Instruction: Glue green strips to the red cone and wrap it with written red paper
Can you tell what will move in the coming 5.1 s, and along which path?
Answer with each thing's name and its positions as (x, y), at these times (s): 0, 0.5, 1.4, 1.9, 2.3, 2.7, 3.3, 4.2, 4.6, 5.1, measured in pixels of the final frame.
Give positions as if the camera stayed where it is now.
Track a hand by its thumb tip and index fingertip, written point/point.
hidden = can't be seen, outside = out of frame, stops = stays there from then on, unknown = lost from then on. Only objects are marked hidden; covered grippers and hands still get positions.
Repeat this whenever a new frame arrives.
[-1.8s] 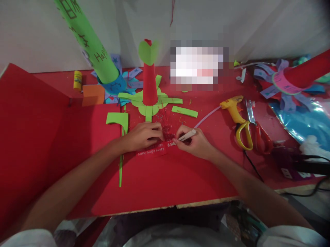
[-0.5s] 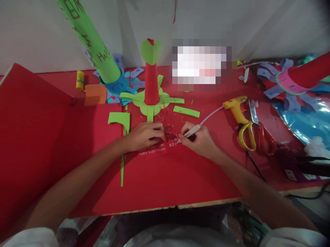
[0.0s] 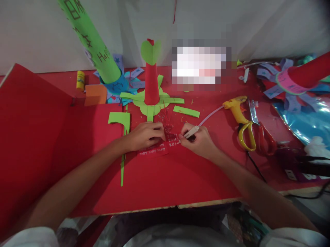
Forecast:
white pen: (191, 132) (190, 133) (195, 127) (193, 128) (191, 129) (191, 131) (191, 131) (193, 129) stops
right hand: (180, 136)/(186, 140) (179, 137)/(186, 141) (185, 125)/(188, 129) (182, 131)/(186, 134) (180, 135)/(184, 136) (180, 136)/(183, 137) (181, 136)/(184, 138) (182, 132)/(186, 136) stops

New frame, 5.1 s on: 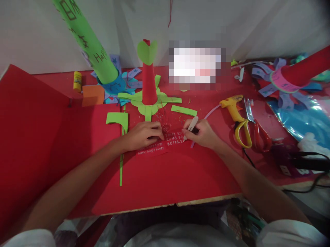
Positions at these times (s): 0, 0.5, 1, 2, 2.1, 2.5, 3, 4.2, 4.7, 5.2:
left hand: (158, 137)/(162, 141) (158, 137)/(163, 141) (158, 137)/(162, 140) (157, 137)/(162, 140) (157, 137)/(162, 141) (157, 137)/(162, 141) (158, 137)/(163, 140) (172, 155)/(180, 148) stops

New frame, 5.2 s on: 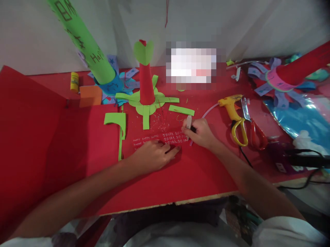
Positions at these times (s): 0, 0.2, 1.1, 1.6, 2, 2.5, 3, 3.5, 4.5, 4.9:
white pen: (189, 126) (189, 126) (190, 125) (189, 136) (178, 143) (172, 137) (182, 140) (179, 143) (183, 136) (182, 138)
left hand: (172, 155)/(178, 148) (171, 155)/(179, 148) (161, 167)/(170, 154) (164, 169)/(171, 157) (158, 172)/(167, 159) (160, 171)/(166, 155) (161, 170)/(168, 155) (164, 169)/(168, 155) (162, 169)/(168, 155) (165, 170)/(168, 154)
right hand: (183, 128)/(187, 134) (183, 128)/(187, 134) (184, 126)/(187, 131) (176, 139)/(176, 143) (171, 149)/(163, 143) (168, 149)/(160, 136) (169, 144)/(169, 144) (168, 148)/(170, 147) (172, 139)/(177, 142) (172, 141)/(178, 145)

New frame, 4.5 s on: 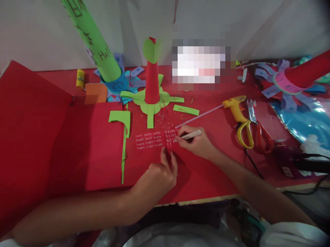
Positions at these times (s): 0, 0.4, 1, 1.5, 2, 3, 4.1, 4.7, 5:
white pen: (188, 136) (187, 138) (189, 135) (199, 131) (201, 141) (204, 140) (204, 141) (205, 138) (206, 139)
left hand: (165, 168)/(171, 154) (168, 169)/(171, 154) (168, 169)/(171, 153) (168, 167)/(170, 152) (167, 166)/(178, 158) stops
right hand: (176, 139)/(181, 142) (176, 141)/(183, 144) (178, 138)/(184, 142) (186, 131)/(191, 137) (190, 142)/(187, 140) (190, 142)/(192, 142) (192, 141)/(195, 145) (194, 137)/(197, 141) (195, 138)/(197, 143)

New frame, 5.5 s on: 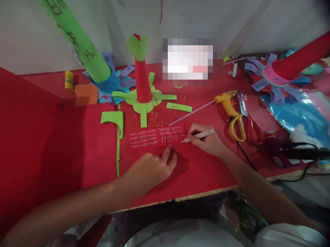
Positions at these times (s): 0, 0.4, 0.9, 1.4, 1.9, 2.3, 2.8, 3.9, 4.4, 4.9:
white pen: (199, 136) (201, 132) (200, 134) (202, 132) (204, 131) (206, 130) (163, 156) (155, 157) (152, 156) (152, 155)
left hand: (162, 164)/(174, 154) (162, 165)/(174, 154) (162, 164)/(173, 154) (162, 164)/(173, 154) (161, 156)/(172, 150) (148, 128)/(147, 122) (147, 137)/(143, 130) (136, 148)/(141, 146) stops
right hand: (187, 136)/(190, 140) (191, 131)/(195, 136) (191, 134)/(193, 139) (193, 134)/(195, 138) (193, 131)/(196, 136) (195, 125)/(195, 129) (151, 152)/(149, 155) (149, 160)/(142, 163) (147, 160)/(148, 158) (145, 159)/(149, 157)

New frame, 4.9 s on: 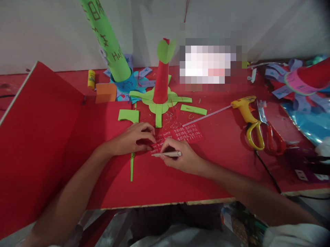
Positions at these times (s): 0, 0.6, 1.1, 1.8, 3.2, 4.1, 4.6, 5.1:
right hand: (161, 157)/(164, 156) (159, 158)/(162, 157) (161, 159)/(165, 158) (163, 158)/(165, 157) (164, 155)/(167, 155) (166, 155)/(169, 154) (165, 154)/(168, 154) (169, 153)/(171, 153)

